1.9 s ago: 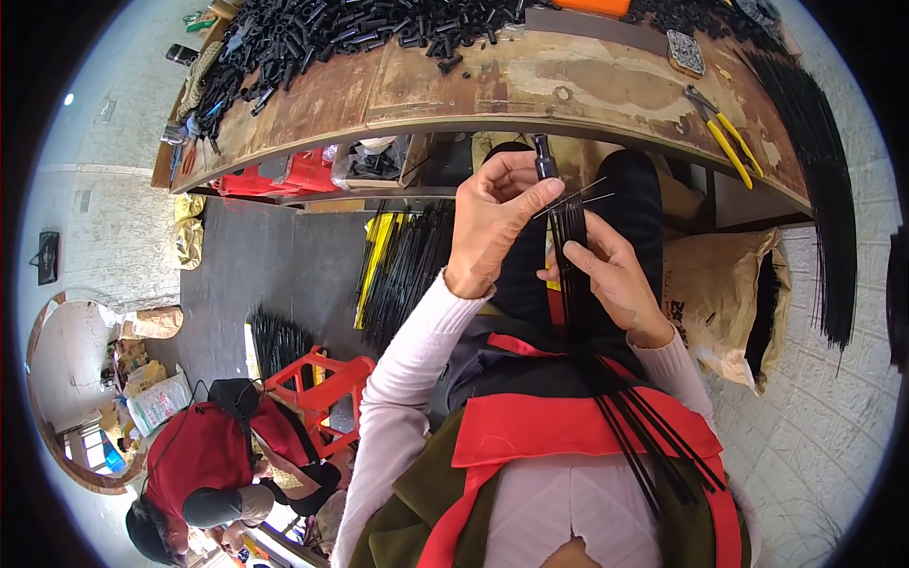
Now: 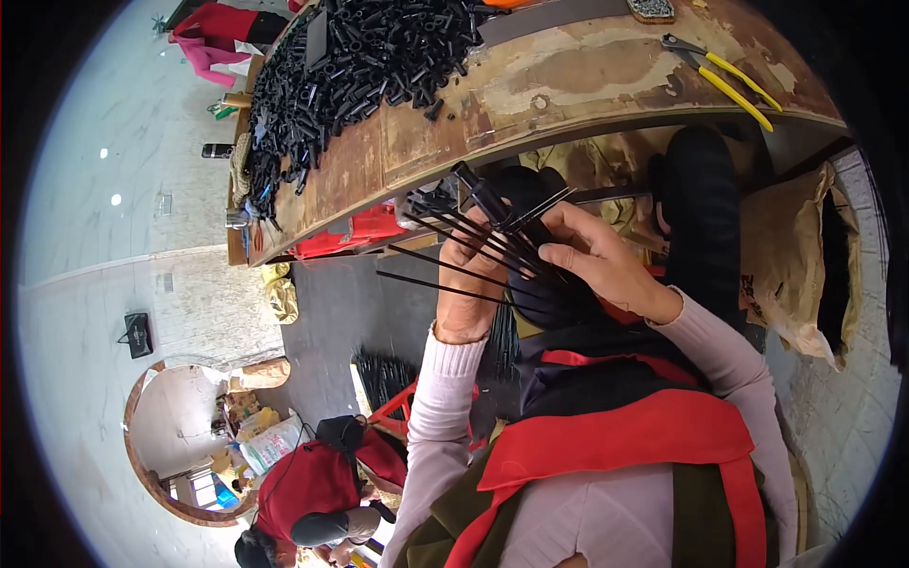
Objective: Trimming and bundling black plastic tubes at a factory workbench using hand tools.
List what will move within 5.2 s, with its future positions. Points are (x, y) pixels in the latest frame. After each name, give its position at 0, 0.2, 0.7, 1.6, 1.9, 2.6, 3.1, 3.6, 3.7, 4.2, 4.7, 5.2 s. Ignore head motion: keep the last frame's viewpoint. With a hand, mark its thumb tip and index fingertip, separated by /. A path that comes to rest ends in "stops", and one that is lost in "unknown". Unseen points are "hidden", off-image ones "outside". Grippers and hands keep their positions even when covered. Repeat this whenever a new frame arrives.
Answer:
bundle of thin black rods with plastic hub: (514, 248) (510, 235) (517, 248) (501, 241) (497, 237) (496, 227) (507, 218) (507, 225) (514, 222) (523, 203) (581, 196) (572, 229)
yellow-handled cutting pliers: (719, 74) (719, 74) (719, 74) (719, 74) (719, 74) (719, 74) (719, 74) (719, 74) (719, 74) (719, 74) (751, 84) (667, 267)
left hand: (499, 242)/(497, 201) (497, 233)/(499, 192) (504, 228)/(510, 194) (527, 230)/(518, 210) (522, 227)/(518, 210) (538, 216)/(530, 203) (550, 211)/(549, 192) (547, 219)/(552, 203) (552, 217)/(554, 201) (570, 216)/(586, 218) (620, 211)/(618, 187) (616, 244)/(629, 219)
right hand: (546, 253)/(534, 234) (540, 243)/(532, 233) (541, 246)/(544, 239) (538, 241)/(543, 223) (531, 240)/(536, 224) (549, 228)/(543, 215) (554, 230)/(553, 223) (553, 234)/(524, 221) (559, 230)/(529, 217) (645, 200)/(634, 176) (745, 83)/(726, 95) (677, 288)/(655, 243)

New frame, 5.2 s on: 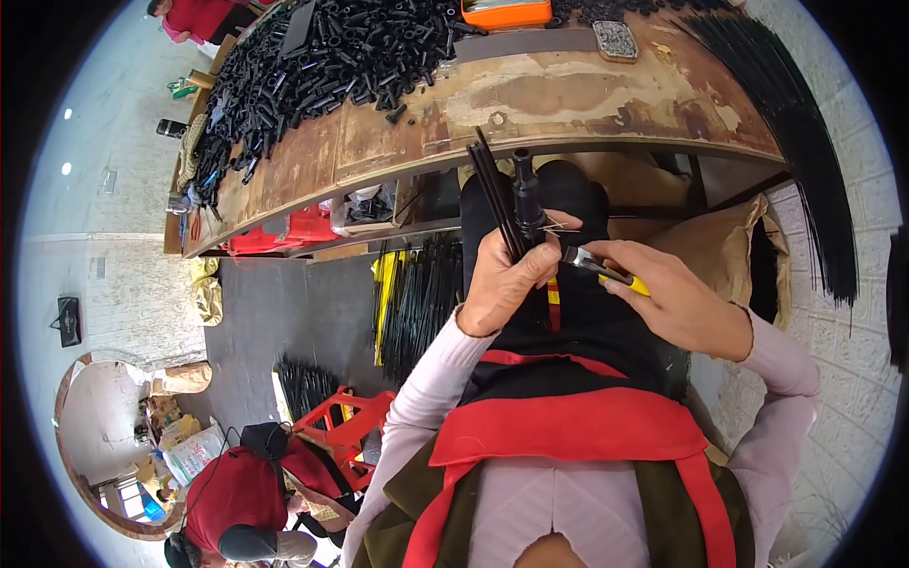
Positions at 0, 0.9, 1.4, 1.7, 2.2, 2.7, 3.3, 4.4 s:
bundle of thin black rods with plastic hub: (520, 230) (522, 250) (527, 252) (520, 244) (524, 247) (529, 242) (524, 240) (514, 240)
yellow-handled cutting pliers: (605, 268) (613, 293) (621, 291) (617, 273) (604, 269) (616, 268) (614, 259) (612, 244)
left hand: (560, 244)/(572, 225) (558, 274)/(579, 237) (561, 265)/(582, 235) (559, 258)/(579, 225) (557, 260)/(568, 247) (562, 260)/(561, 264) (555, 251)/(555, 251) (546, 248)/(546, 241)
right hand: (613, 287)/(594, 247) (627, 335)/(621, 309) (641, 348)/(633, 311) (649, 309)/(637, 271) (619, 294)/(615, 281) (618, 294)/(642, 296) (612, 285)/(635, 297) (647, 248)/(606, 196)

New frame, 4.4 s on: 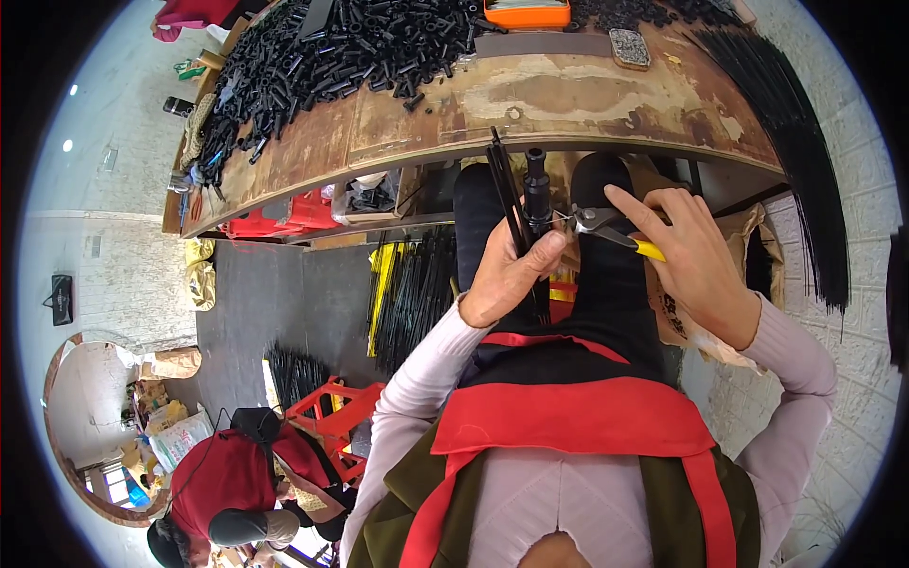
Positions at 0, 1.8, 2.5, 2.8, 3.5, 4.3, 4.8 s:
yellow-handled cutting pliers: (622, 236) (624, 264) (620, 225) (620, 247) (620, 242) (603, 267) (607, 275)
left hand: (559, 237)/(558, 231) (558, 245)/(564, 234) (563, 219)/(558, 184) (570, 227)/(573, 203) (561, 231)/(577, 208) (554, 254)/(558, 236) (554, 259)/(560, 248)
right hand: (653, 243)/(618, 191) (636, 323)/(638, 273) (650, 249)/(637, 195) (633, 288)/(629, 243) (640, 278)/(628, 243) (602, 283)/(599, 296) (605, 282)/(611, 321)

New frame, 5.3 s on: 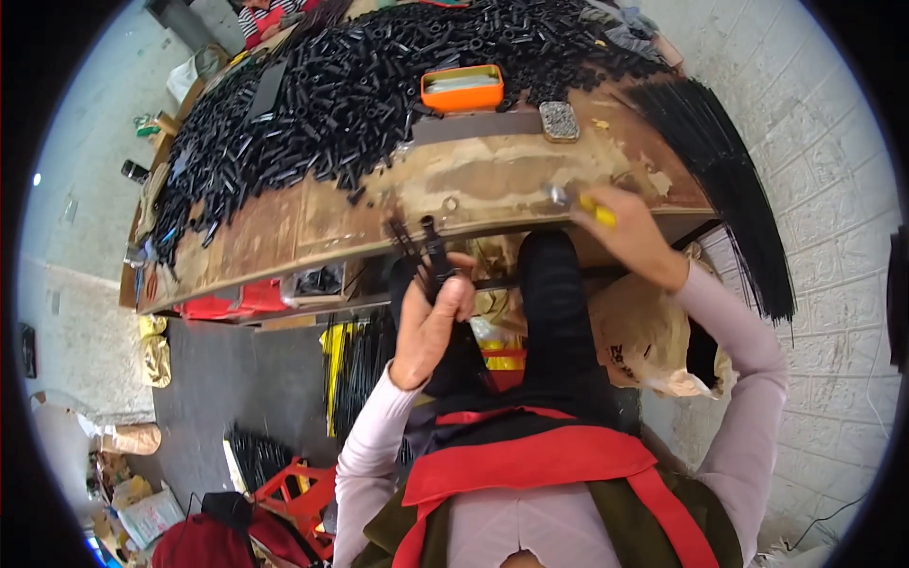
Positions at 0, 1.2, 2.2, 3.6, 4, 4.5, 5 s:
bundle of thin black rods with plastic hub: (432, 273) (458, 321) (449, 300) (456, 324) (457, 319) (463, 316) (466, 330)
yellow-handled cutting pliers: (588, 207) (577, 101) (559, 205) (529, 294) (510, 273) (541, 339) (549, 356)
left hand: (465, 280)/(474, 265) (484, 327)/(491, 313) (459, 312)/(486, 284) (441, 333)/(494, 286) (437, 316)/(493, 274) (450, 317)/(508, 315) (454, 325)/(504, 320)
right hand: (581, 224)/(585, 205) (571, 121)/(577, 121) (537, 226)/(532, 228) (497, 323)/(491, 316) (493, 316)/(492, 303) (552, 354)/(552, 345) (552, 360)/(541, 348)

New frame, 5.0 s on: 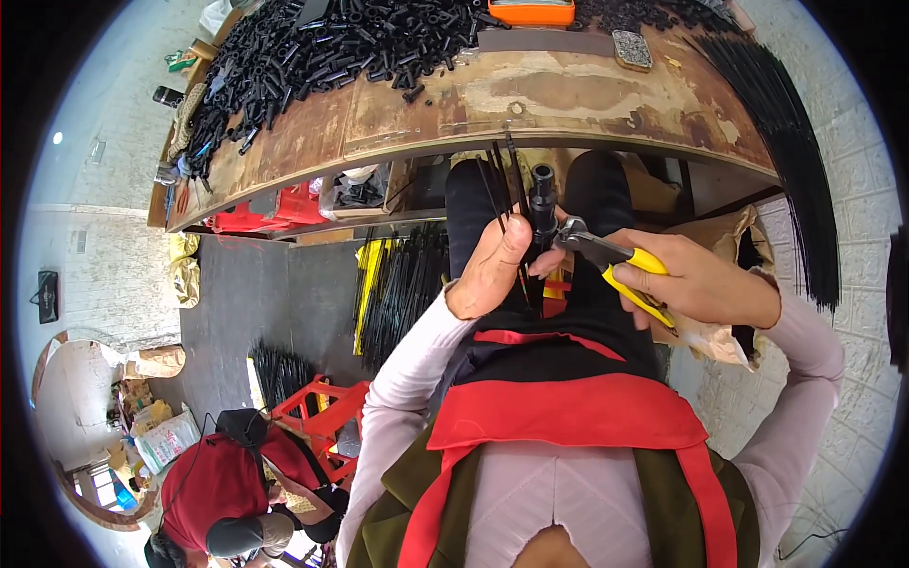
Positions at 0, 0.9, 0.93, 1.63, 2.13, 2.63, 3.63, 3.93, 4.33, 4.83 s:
bundle of thin black rods with plastic hub: (528, 227) (523, 181) (518, 173) (501, 189) (525, 198) (550, 208) (552, 226) (561, 227) (556, 240) (564, 244)
yellow-handled cutting pliers: (619, 264) (604, 185) (597, 180) (627, 86) stops
left hand: (518, 217)/(568, 226) (510, 179)/(554, 191) (507, 171)/(547, 180) (341, 181)/(375, 146) (532, 242)/(558, 253) (547, 189)/(549, 164) (563, 195)/(563, 166) (572, 205)/(569, 163) (566, 216)/(568, 190) (554, 208)/(571, 202)
right hand: (618, 273)/(603, 262) (611, 230)/(597, 204) (603, 221)/(587, 192) (645, 234)/(639, 194) (620, 283)/(622, 248) (571, 197)/(553, 166) (578, 196)/(579, 180) (582, 193)/(583, 176) (576, 220)/(587, 203) (595, 233)/(597, 204)

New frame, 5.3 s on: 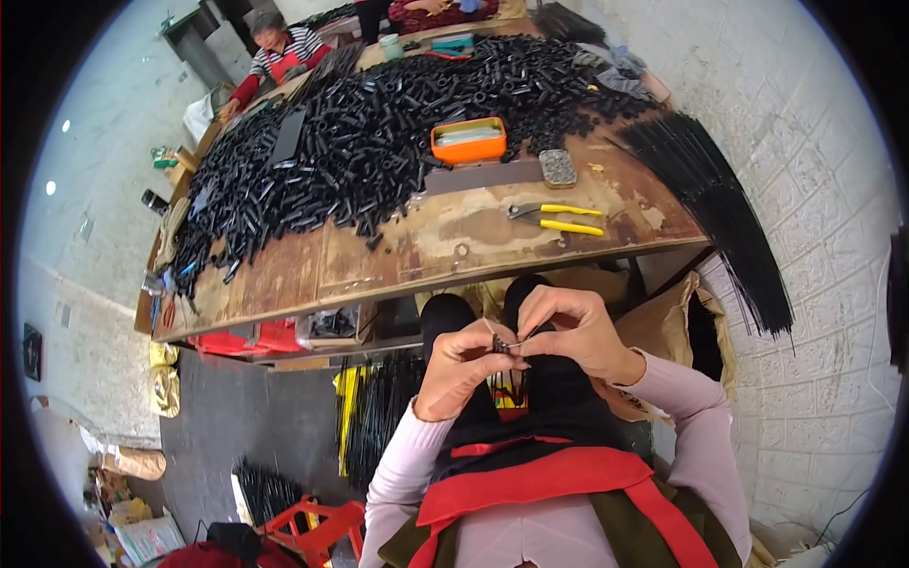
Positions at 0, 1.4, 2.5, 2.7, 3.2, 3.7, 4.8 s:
bundle of thin black rods with plastic hub: (507, 372) (508, 329) (518, 371) (516, 373) (513, 370) (515, 367) (594, 346)
small black plastic cap: hidden (533, 248) (544, 292) (540, 293) (532, 287) (540, 288) (640, 283)
left hand: (513, 359)/(515, 351) (527, 293)/(534, 263) (545, 333)/(554, 310) (541, 332)/(550, 310) (535, 326)/(541, 295) (539, 317)/(544, 293) (613, 311)/(616, 304)
right hand: (524, 351)/(527, 336) (549, 246)/(533, 237) (561, 289)/(553, 283) (557, 287)/(549, 285) (540, 276)/(537, 273) (549, 285)/(547, 279) (639, 304)/(649, 281)

